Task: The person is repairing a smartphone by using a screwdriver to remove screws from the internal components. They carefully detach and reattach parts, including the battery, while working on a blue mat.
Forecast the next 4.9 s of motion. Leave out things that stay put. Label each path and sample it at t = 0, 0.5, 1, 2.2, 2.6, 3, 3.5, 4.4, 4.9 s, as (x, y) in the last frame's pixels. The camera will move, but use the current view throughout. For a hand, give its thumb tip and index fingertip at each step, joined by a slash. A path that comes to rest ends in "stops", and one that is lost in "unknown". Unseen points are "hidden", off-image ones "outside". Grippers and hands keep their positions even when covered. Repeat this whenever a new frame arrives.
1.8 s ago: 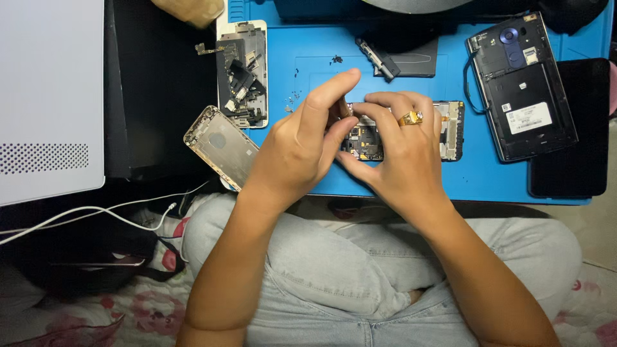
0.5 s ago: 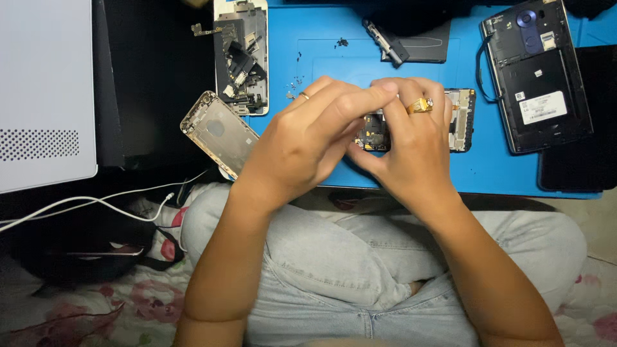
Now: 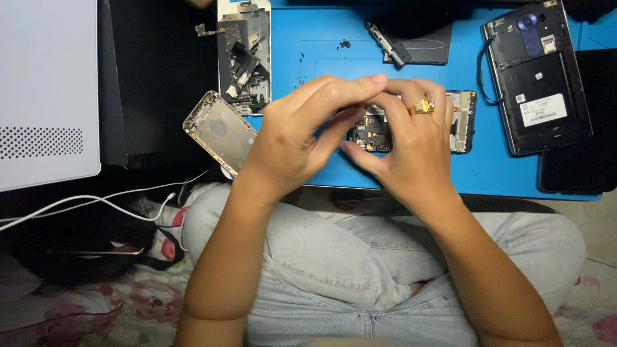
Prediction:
gold precision screwdriver: hidden hidden hidden hidden hidden hidden hidden (312, 66) (324, 76)
left hand: (362, 109)/(377, 85) (362, 110)/(373, 80) (352, 121)/(387, 100) (343, 129)/(391, 104) (365, 128)/(397, 100) (363, 118)/(402, 98) (364, 112)/(393, 84) (321, 72)/(284, 14) (347, 82)/(304, 24)
right hand: (345, 140)/(368, 100) (346, 136)/(364, 102) (348, 132)/(372, 99) (346, 135)/(369, 113) (356, 136)/(370, 99) (353, 137)/(373, 101) (352, 134)/(372, 106) (353, 126)/(362, 98) (355, 120)/(364, 116)

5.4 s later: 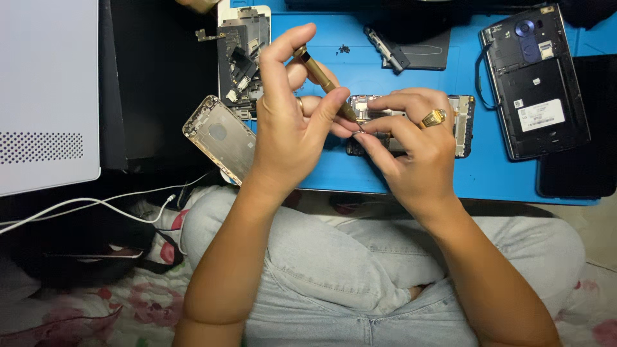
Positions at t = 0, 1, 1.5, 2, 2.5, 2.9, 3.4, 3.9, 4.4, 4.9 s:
gold precision screwdriver: (329, 87) (336, 90) (327, 110) (333, 109) (337, 111) (340, 112) (344, 114) hidden hidden hidden
left hand: (346, 90)/(307, 35) (350, 98)/(318, 40) (336, 119)/(321, 64) (344, 122)/(332, 68) (352, 139)/(389, 135) (343, 127)/(340, 79) (349, 130)/(343, 82) (358, 141)/(392, 143) (341, 147)/(384, 140) (363, 144)/(383, 143)
right hand: (355, 125)/(366, 130) (364, 127)/(367, 130) (361, 125)/(371, 128) (362, 124)/(370, 129) (367, 123)/(369, 132) (360, 124)/(371, 128) (362, 123)/(370, 128) (369, 122)/(372, 133) stops

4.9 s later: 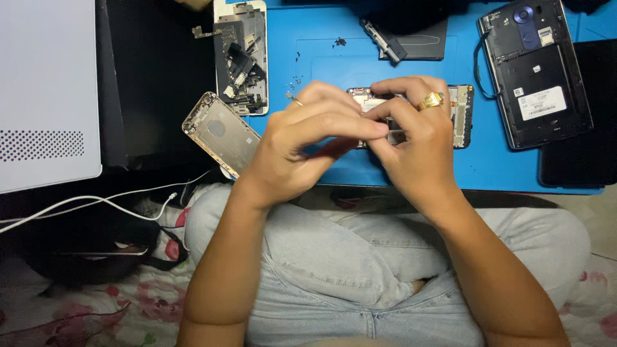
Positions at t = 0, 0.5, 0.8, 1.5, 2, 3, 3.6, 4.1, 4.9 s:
gold precision screwdriver: hidden hidden hidden (271, 81) (252, 80) (260, 76) (258, 77) (255, 79) (252, 63)
left hand: (358, 136)/(377, 134) (368, 137)/(378, 128) (361, 135)/(377, 122) (278, 82)/(241, 37) (262, 80)/(221, 38) (267, 74)/(225, 28) (263, 72)/(222, 26) (260, 75)/(220, 28) (252, 69)/(228, 19)
right hand: (364, 113)/(369, 120) (366, 114)/(370, 122) (371, 113)/(375, 123) (344, 98)/(342, 97) (365, 53)/(364, 50) (394, 132)/(391, 131) (331, 101)/(344, 110) (340, 64)/(342, 75) (391, 149)/(389, 91)

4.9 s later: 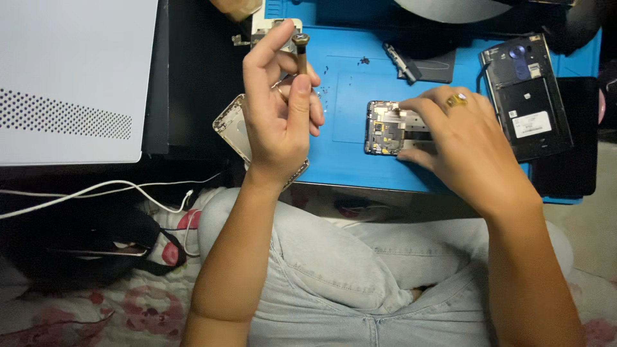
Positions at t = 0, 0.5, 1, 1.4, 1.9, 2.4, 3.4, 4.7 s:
gold precision screwdriver: (302, 69) (309, 93) (356, 117) (353, 120) (401, 79) (411, 75) (436, 64) (380, 127)
opened smartphone with exposed motherboard: (422, 130) (435, 138) (430, 119) (409, 150) (408, 144) (411, 147) (422, 150) (410, 143)
black phone battery: (429, 66) (429, 66) (429, 66) (429, 66) (429, 66) (426, 67) (465, 98) (389, 142)
left hand: (301, 74)/(287, 31) (331, 92)/(325, 47) (375, 127)/(373, 121) (367, 127)/(357, 135) (398, 95)/(404, 78) (412, 70)/(404, 63) (452, 73)/(421, 94) (381, 171)/(374, 134)
right hand: (403, 158)/(405, 106) (434, 127)/(440, 121) (447, 128)/(478, 93) (410, 179)/(436, 98) (408, 172)/(421, 118) (412, 174)/(424, 122) (453, 130)/(457, 116) (426, 174)/(442, 115)

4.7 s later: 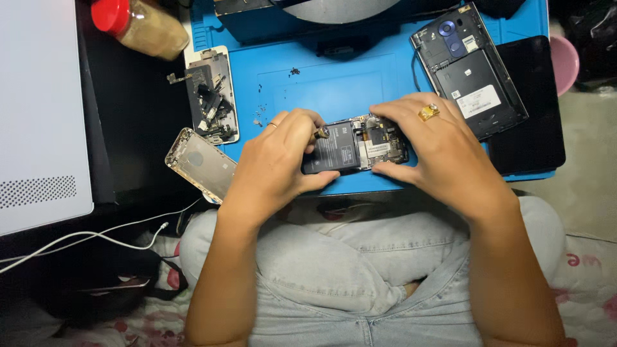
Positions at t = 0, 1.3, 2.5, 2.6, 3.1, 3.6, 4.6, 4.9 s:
gold precision screwdriver: (319, 134) (330, 132) (273, 112) (243, 94) (212, 73) (207, 90) (297, 136) (311, 154)
black and silver speaker module: (343, 46) (343, 46) (343, 46) (343, 46) (343, 46) (348, 60) (368, 128) (352, 136)
left hand: (332, 177)/(312, 143) (345, 166)/(319, 139) (287, 114)/(275, 121) (248, 91)/(251, 108) (219, 67)/(238, 84) (209, 87)/(230, 96) (310, 129)/(318, 128) (346, 159)/(330, 103)
right hand: (377, 172)/(376, 112) (372, 164)/(368, 120) (364, 171)/(362, 116) (344, 170)/(346, 123) (364, 83)/(364, 53) (369, 63)/(379, 54) (366, 124)/(363, 102) (350, 144)/(359, 146)

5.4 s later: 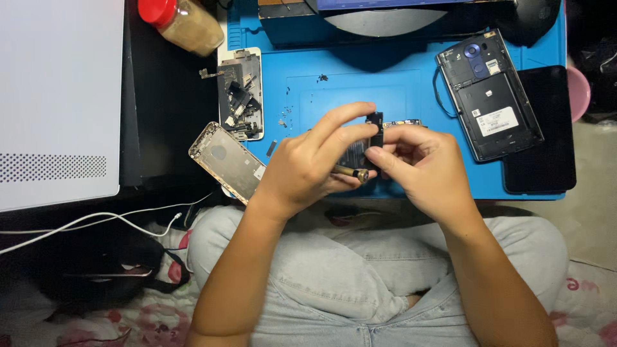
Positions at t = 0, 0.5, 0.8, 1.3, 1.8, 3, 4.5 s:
gold precision screwdriver: (347, 172) (371, 88) (354, 5) outside (388, 5) (314, 146) (317, 146)
black and silver speaker module: (375, 138) (383, 81) (380, 77) stops
small charging port circuit board: hidden outside outside outside outside (335, 137) (329, 147)
left hand: (373, 165)/(369, 133) (387, 108)/(375, 79) (387, 13)/outside outside (427, 36)/outside (343, 173)/(336, 111) (329, 175)/(330, 126)
right hand: (370, 152)/(370, 144) (423, 118)/(417, 101) (417, 123)/(407, 114) (411, 125)/(401, 119) (427, 114)/(404, 106) (363, 157)/(376, 125) (359, 175)/(358, 138)

